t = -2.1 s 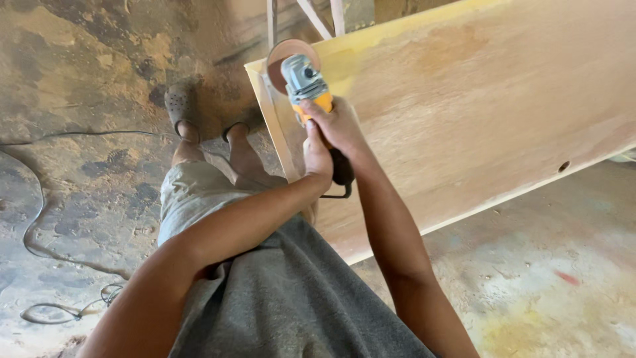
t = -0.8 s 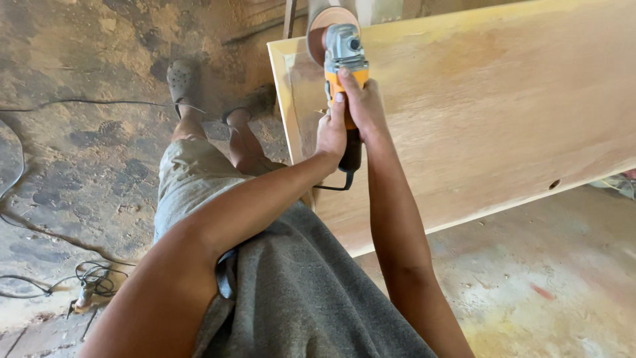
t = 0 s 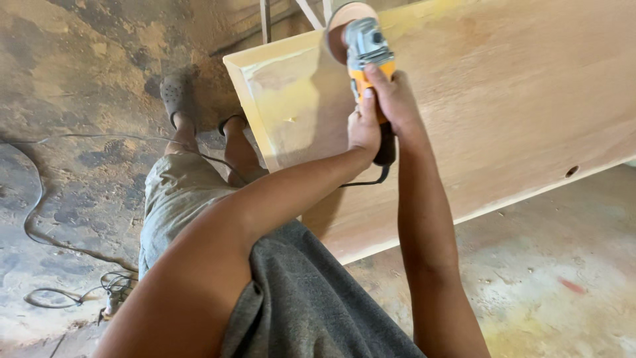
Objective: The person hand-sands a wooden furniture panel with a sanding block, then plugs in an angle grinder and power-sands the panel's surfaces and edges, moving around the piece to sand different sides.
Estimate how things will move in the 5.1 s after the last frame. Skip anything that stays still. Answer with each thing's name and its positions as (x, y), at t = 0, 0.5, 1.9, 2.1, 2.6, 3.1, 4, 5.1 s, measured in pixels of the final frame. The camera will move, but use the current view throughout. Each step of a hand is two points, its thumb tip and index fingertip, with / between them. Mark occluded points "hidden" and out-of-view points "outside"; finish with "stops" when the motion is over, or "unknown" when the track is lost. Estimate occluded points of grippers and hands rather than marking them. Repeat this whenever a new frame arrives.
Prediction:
orange angle grinder: (372, 80) (435, 55) (315, 272) (293, 280) (288, 282) (241, 177) (210, 162) (208, 170)
left hand: (368, 90)/(382, 100) (431, 59)/(414, 91) (250, 148)/(268, 96) (225, 198)/(258, 182) (219, 211)/(255, 198) (229, 167)/(236, 185) (198, 149)/(204, 166) (198, 157)/(195, 172)
right hand: (372, 65)/(365, 79) (450, 30)/(420, 47) (346, 289)/(328, 258) (319, 298)/(308, 267) (316, 296)/(302, 267) (251, 174)/(239, 167) (221, 153)/(211, 147) (221, 163)/(209, 154)

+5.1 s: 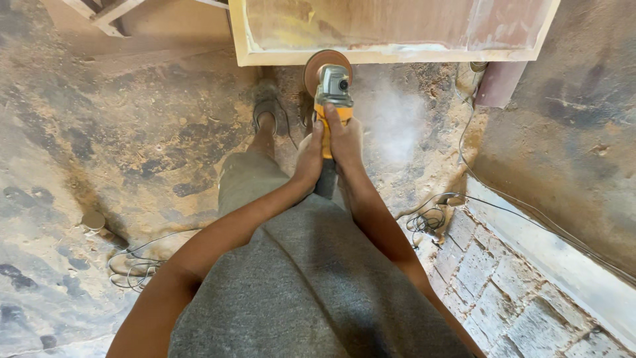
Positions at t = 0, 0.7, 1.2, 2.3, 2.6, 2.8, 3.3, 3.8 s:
orange angle grinder: (332, 119) (351, 86) (286, 96) (348, 116) (294, 119) (317, 115) (474, 107) (502, 91)
left hand: (315, 122)/(332, 130) (338, 85)/(357, 95) (271, 107)/(287, 93) (333, 117)/(349, 130) (277, 129)/(294, 118) (299, 129)/(314, 116) (466, 108)/(463, 119) (498, 97)/(486, 114)
right hand: (328, 105)/(319, 112) (350, 67)/(340, 77) (269, 94)/(280, 100) (348, 100)/(339, 106) (279, 115)/(288, 117) (306, 114)/(312, 114) (484, 89)/(469, 97) (516, 74)/(491, 80)

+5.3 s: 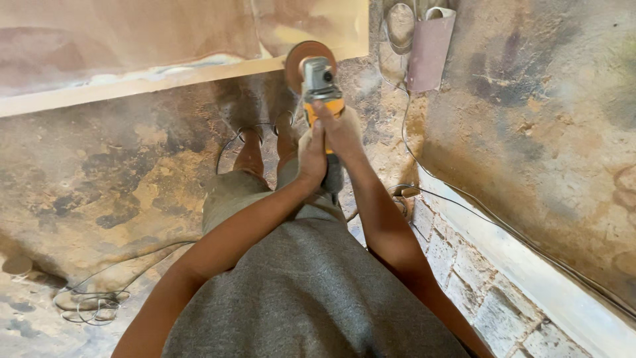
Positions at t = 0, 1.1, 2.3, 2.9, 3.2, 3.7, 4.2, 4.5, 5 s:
orange angle grinder: (324, 113) (355, 112) (312, 97) (327, 107) (313, 107) (364, 103) (300, 102) (225, 115) (217, 133)
left hand: (317, 119)/(333, 124) (346, 120)/(351, 135) (302, 108)/(319, 113) (323, 112)/(335, 125) (305, 114)/(323, 118) (360, 110)/(364, 130) (294, 108)/(310, 118) (213, 126)/(243, 124) (207, 140)/(236, 133)
right hand: (315, 102)/(313, 108) (355, 96)/(345, 102) (305, 83)/(301, 91) (322, 88)/(316, 99) (304, 94)/(308, 107) (367, 86)/(355, 98) (295, 85)/(291, 91) (209, 109)/(223, 113) (198, 132)/(212, 127)

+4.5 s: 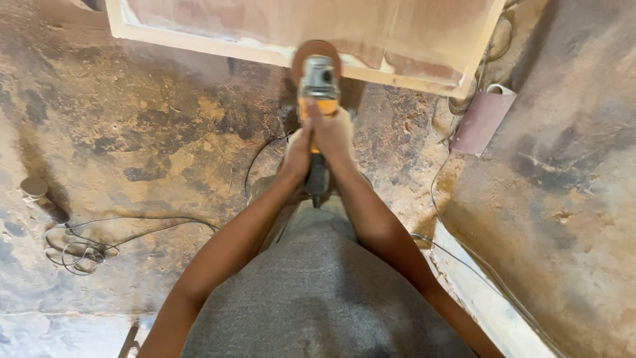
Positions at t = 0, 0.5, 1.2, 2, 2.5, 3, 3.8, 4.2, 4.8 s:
orange angle grinder: (318, 111) (306, 125) (330, 129) (560, 115) (551, 4) outside outside outside (395, 57)
left hand: (307, 117)/(327, 125) (297, 127)/(318, 131) (323, 133)/(339, 141) (530, 169)/(515, 157) (538, 34)/(555, 42) (456, 22)/outside outside outside (420, 69)/(411, 36)
right hand: (310, 102)/(314, 110) (295, 118)/(302, 118) (321, 120)/(322, 124) (541, 116)/(546, 110) (544, 33)/(542, 14) (465, 26)/(453, 12) outside outside (427, 62)/(403, 47)

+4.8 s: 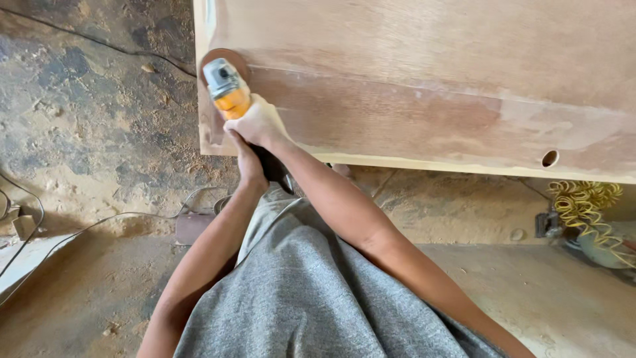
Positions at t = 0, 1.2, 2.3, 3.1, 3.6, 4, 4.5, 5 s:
orange angle grinder: (235, 105) (386, 126) (382, 118) (598, 148) (517, 130) (530, 141) outside (624, 153)
left hand: (229, 133)/(258, 127) (372, 145)/(388, 150) (369, 145)/(381, 139) (598, 159)/(568, 174) (504, 145)/(500, 153) (522, 157)/(516, 159) outside/(625, 182) (618, 165)/(607, 172)
right hand: (228, 125)/(241, 108) (379, 138)/(383, 121) (391, 136)/(396, 121) (580, 155)/(582, 150) (521, 145)/(521, 131) (538, 157)/(536, 143) outside (627, 164)/(620, 153)

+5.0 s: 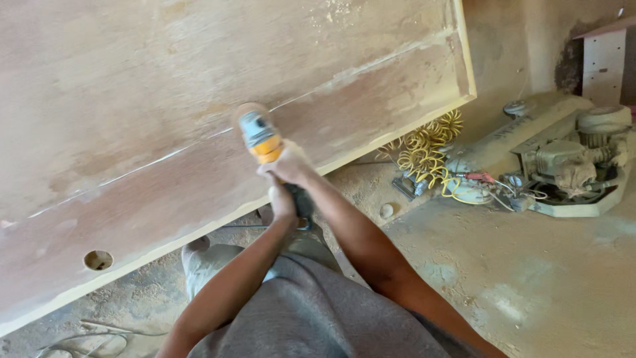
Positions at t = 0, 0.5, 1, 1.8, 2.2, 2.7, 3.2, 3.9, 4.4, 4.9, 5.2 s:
orange angle grinder: (268, 151) (337, 118) (219, 170) (436, 75) (373, 99) (455, 74) (426, 81) (369, 96) (302, 134) (457, 66) (486, 116)
left hand: (267, 170)/(292, 168) (334, 131)/(343, 152) (222, 196)/(246, 179) (440, 83)/(432, 108) (370, 121)/(386, 121) (454, 90)/(450, 105) (424, 101)/(429, 110) (363, 119)/(377, 128) (306, 157)/(325, 147) (462, 75)/(447, 100) (483, 134)/(461, 148)
right hand: (261, 170)/(264, 154) (325, 131)/(327, 125) (216, 189)/(222, 168) (424, 87)/(424, 78) (381, 114)/(378, 104) (448, 86)/(446, 78) (424, 96)/(420, 85) (363, 111)/(362, 103) (306, 152)/(306, 134) (441, 77)/(441, 75) (473, 125)/(472, 121)

